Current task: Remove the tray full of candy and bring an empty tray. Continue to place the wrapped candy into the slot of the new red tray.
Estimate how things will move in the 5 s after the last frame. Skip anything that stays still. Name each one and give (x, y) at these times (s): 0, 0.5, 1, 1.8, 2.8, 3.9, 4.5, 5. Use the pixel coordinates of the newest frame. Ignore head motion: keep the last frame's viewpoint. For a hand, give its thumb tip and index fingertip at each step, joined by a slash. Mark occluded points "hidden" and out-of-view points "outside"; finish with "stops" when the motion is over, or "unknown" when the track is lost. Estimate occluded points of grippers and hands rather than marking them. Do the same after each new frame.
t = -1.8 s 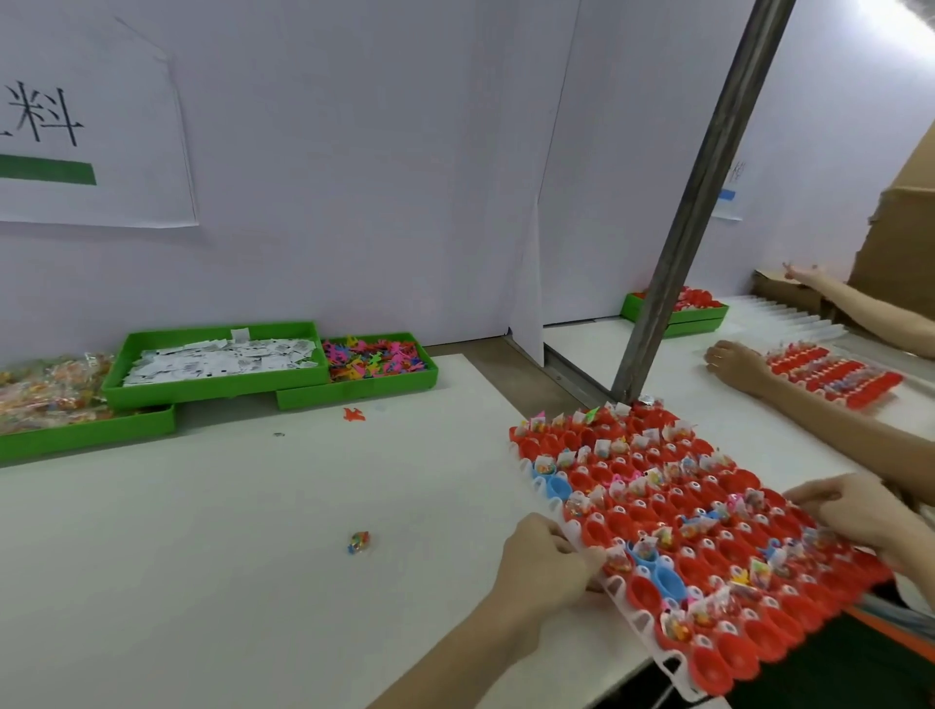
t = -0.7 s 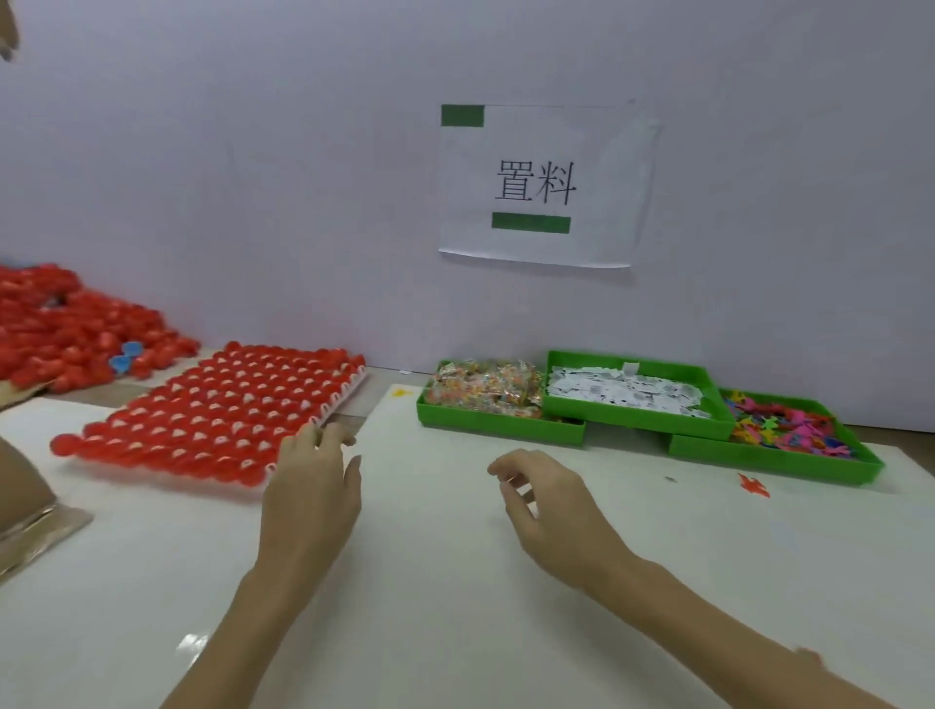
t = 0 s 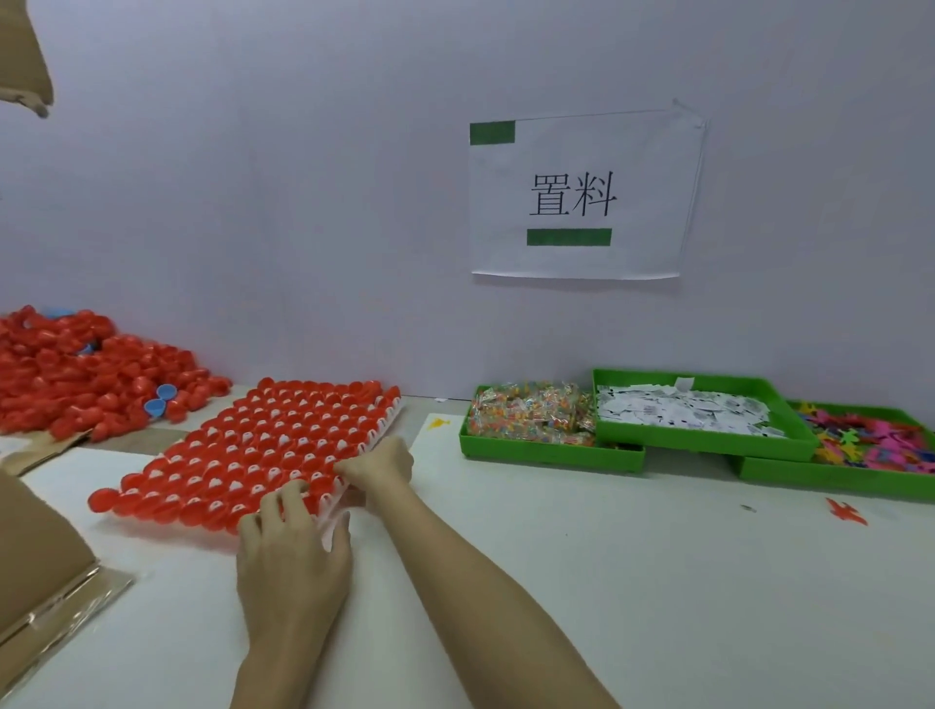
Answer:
tray of empty red cups: (263, 449) (340, 492) (610, 608) (860, 673) (773, 620) (773, 625) (773, 612) (767, 599)
left hand: (345, 532)/(304, 502) (248, 453)/(203, 464) (428, 505)/(418, 543) (626, 557)/(622, 592) (577, 505)/(596, 506) (591, 505)/(599, 509) (584, 533)/(591, 516) (552, 430)/(550, 418)
right hand: (330, 464)/(361, 453) (428, 483)/(432, 473) (748, 636)/(728, 610) outside (860, 520)/(828, 484) (815, 496)/(797, 473) outside outside

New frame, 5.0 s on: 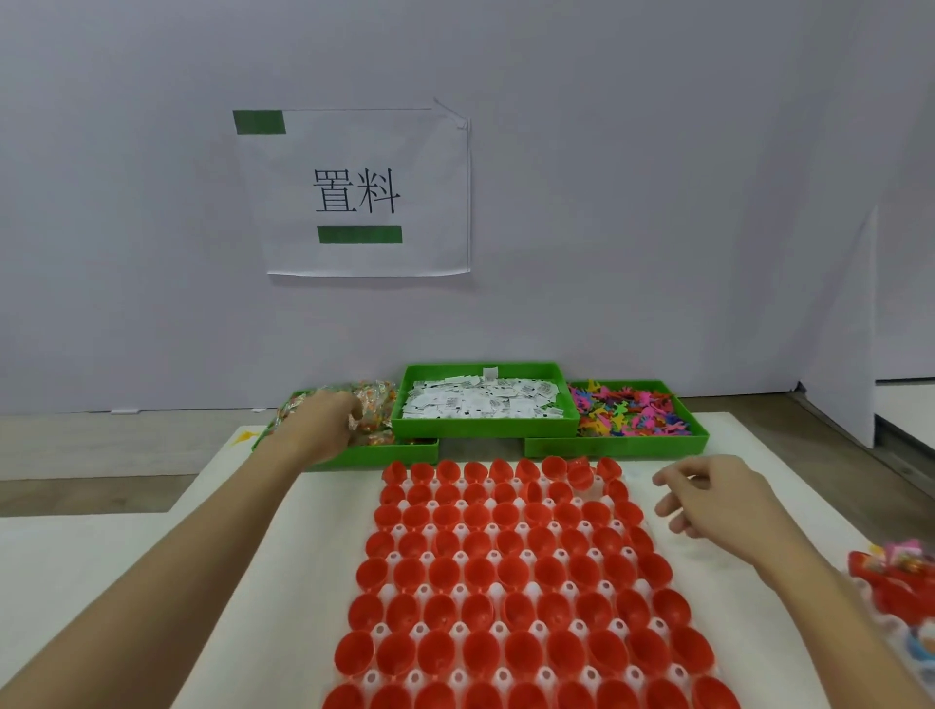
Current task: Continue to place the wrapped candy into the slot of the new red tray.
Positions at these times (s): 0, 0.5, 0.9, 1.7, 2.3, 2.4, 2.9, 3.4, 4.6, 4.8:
clear-wrapped colorful candy: hidden (360, 418) (369, 478) (382, 488) (382, 491) (382, 491) (379, 488) (397, 478) (442, 531) (437, 525)
small white paper slip: hidden hidden hidden hidden hidden hidden (543, 393) (546, 459) (440, 526) (432, 523)
left hand: (354, 432)/(355, 420) (365, 417)/(365, 417) (368, 486)/(350, 476) (378, 493)/(383, 483) (377, 494)/(383, 483) (377, 491)/(381, 482) (375, 489)/(377, 477) (389, 484)/(385, 452) (442, 532)/(443, 517) (433, 525)/(433, 512)
right hand: (672, 472)/(657, 489) (665, 458)/(645, 472) (562, 437)/(537, 421) (518, 408)/(527, 415) (516, 406)/(520, 413) (523, 401)/(525, 406) (538, 390)/(536, 389) (555, 447)/(544, 438) (616, 444)/(599, 438) (633, 416)/(629, 409)

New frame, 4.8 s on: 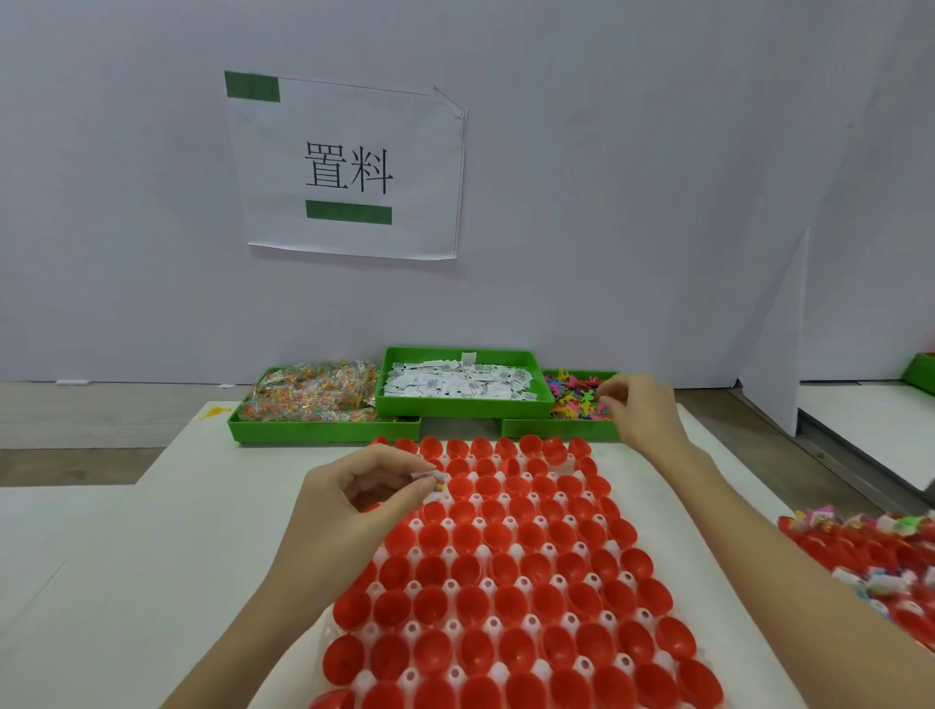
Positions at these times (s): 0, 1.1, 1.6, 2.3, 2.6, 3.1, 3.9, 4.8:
clear-wrapped colorful candy: (438, 485) (418, 474) (432, 475) (492, 519) (466, 495) (471, 505) (476, 499) (473, 516)
small white paper slip: (434, 484) (414, 472) (427, 474) (495, 512) (471, 485) (475, 485) (476, 490) (462, 500)
small pink plastic toy: hidden (601, 397) (561, 420) (476, 488) (455, 473) (458, 475) (464, 478) (479, 490)
left hand: (434, 486)/(436, 473) (415, 474)/(416, 461) (428, 471)/(421, 449) (484, 516)/(477, 497) (459, 496)/(455, 481) (462, 504)/(459, 487) (464, 491)/(466, 489) (468, 508)/(465, 499)
right hand: (603, 400)/(599, 394) (609, 386)/(598, 391) (566, 414)/(546, 403) (481, 477)/(469, 476) (486, 468)/(464, 475) (472, 487)/(457, 485) (470, 498)/(459, 480) (490, 484)/(472, 474)

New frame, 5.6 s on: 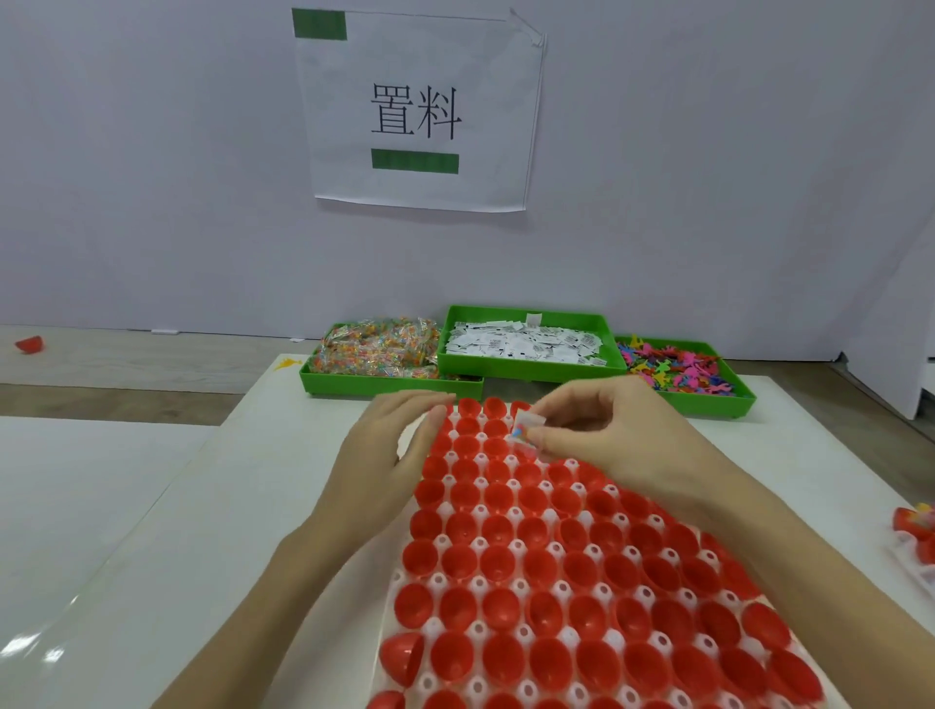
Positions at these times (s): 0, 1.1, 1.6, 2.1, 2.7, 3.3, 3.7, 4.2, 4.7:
clear-wrapped colorful candy: (522, 433) (442, 401) hidden hidden hidden (442, 408) stops
small white paper slip: (527, 425) (440, 394) hidden hidden (438, 399) stops
left hand: (436, 408)/(455, 396) (431, 433)/(445, 421) (429, 430)/(444, 419) (429, 431)/(444, 418) (429, 432)/(446, 417) (395, 400)/(412, 400) (403, 380)/(413, 356) (407, 357)/(410, 369) (413, 367)/(400, 370)
right hand: (522, 427)/(524, 426) (434, 398)/(440, 393) (433, 399)/(443, 396) (435, 398)/(445, 394) (435, 405)/(446, 382) (581, 382)/(568, 398) (643, 384)/(623, 395) (645, 392)/(631, 405) (648, 395)/(634, 407)

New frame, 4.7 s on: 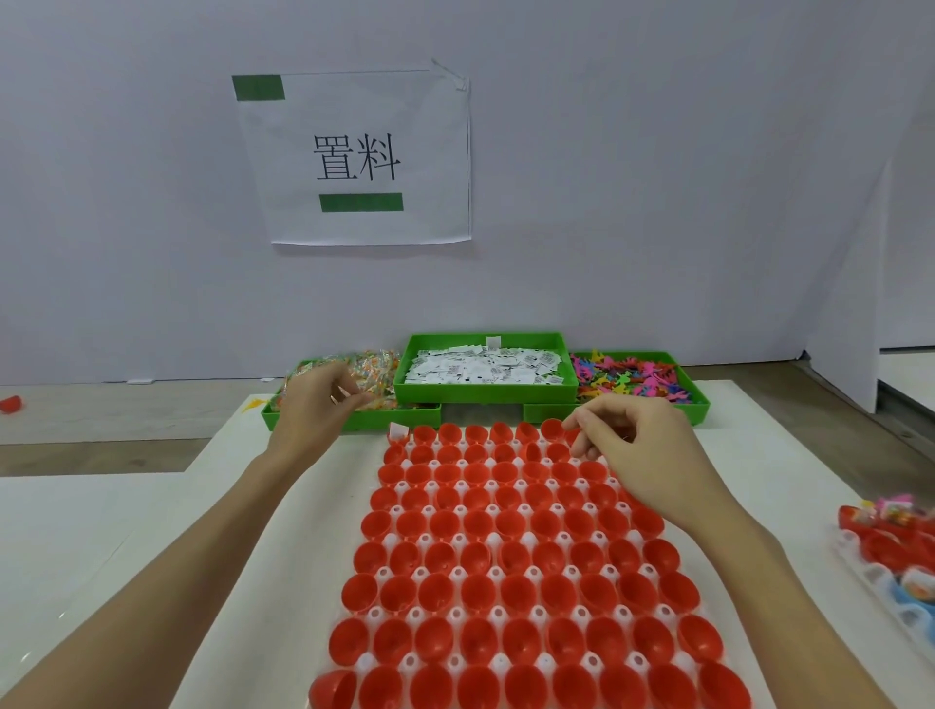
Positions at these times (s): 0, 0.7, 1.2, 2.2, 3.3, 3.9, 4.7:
clear-wrapped colorful candy: (371, 393) (382, 442) (363, 435) (365, 434) (426, 466) (403, 458) (406, 460)
small white paper slip: hidden hidden hidden (552, 356) (420, 469) (398, 460) (400, 459)
left hand: (368, 399)/(354, 404) (393, 449)/(392, 436) (364, 443)/(361, 432) (372, 443)/(364, 427) (427, 473)/(426, 440) (407, 468)/(409, 447) (415, 468)/(411, 441)
right hand: (579, 412)/(566, 425) (555, 386)/(528, 379) (489, 380)/(497, 377) (546, 341)/(559, 356) (517, 409)/(498, 416) (591, 396)/(584, 387) (524, 399)/(522, 396)

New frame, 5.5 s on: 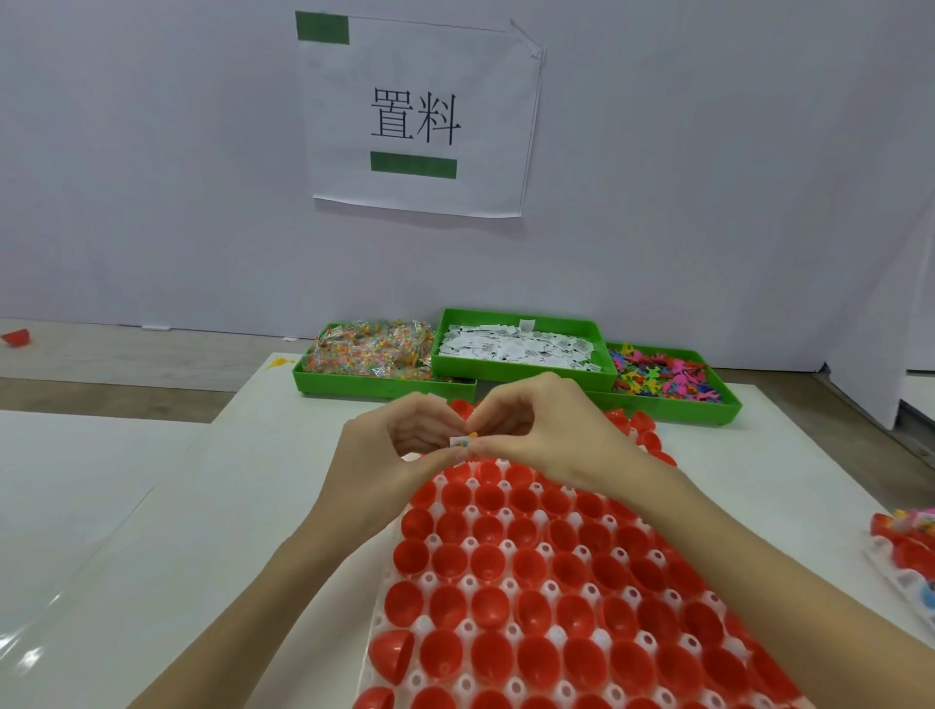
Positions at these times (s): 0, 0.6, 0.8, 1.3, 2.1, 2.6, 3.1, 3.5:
clear-wrapped colorful candy: (463, 444) (461, 407) (458, 408) (456, 409) (456, 410) (459, 407) stops
small white paper slip: (459, 441) (461, 397) (456, 398) (455, 401) (454, 405) (460, 399) stops
left hand: (471, 453)/(462, 423) (459, 441)/(481, 432) (458, 442)/(480, 434) (463, 451)/(478, 436) (465, 455)/(478, 435) (465, 457)/(477, 435) (447, 433)/(477, 432) (366, 396)/(377, 379)
right hand: (462, 447)/(465, 432) (467, 391)/(466, 386) (458, 394)/(461, 392) (450, 402)/(458, 397) (453, 406)/(460, 399) (462, 401)/(465, 398) (520, 364)/(507, 371) (638, 406)/(616, 409)

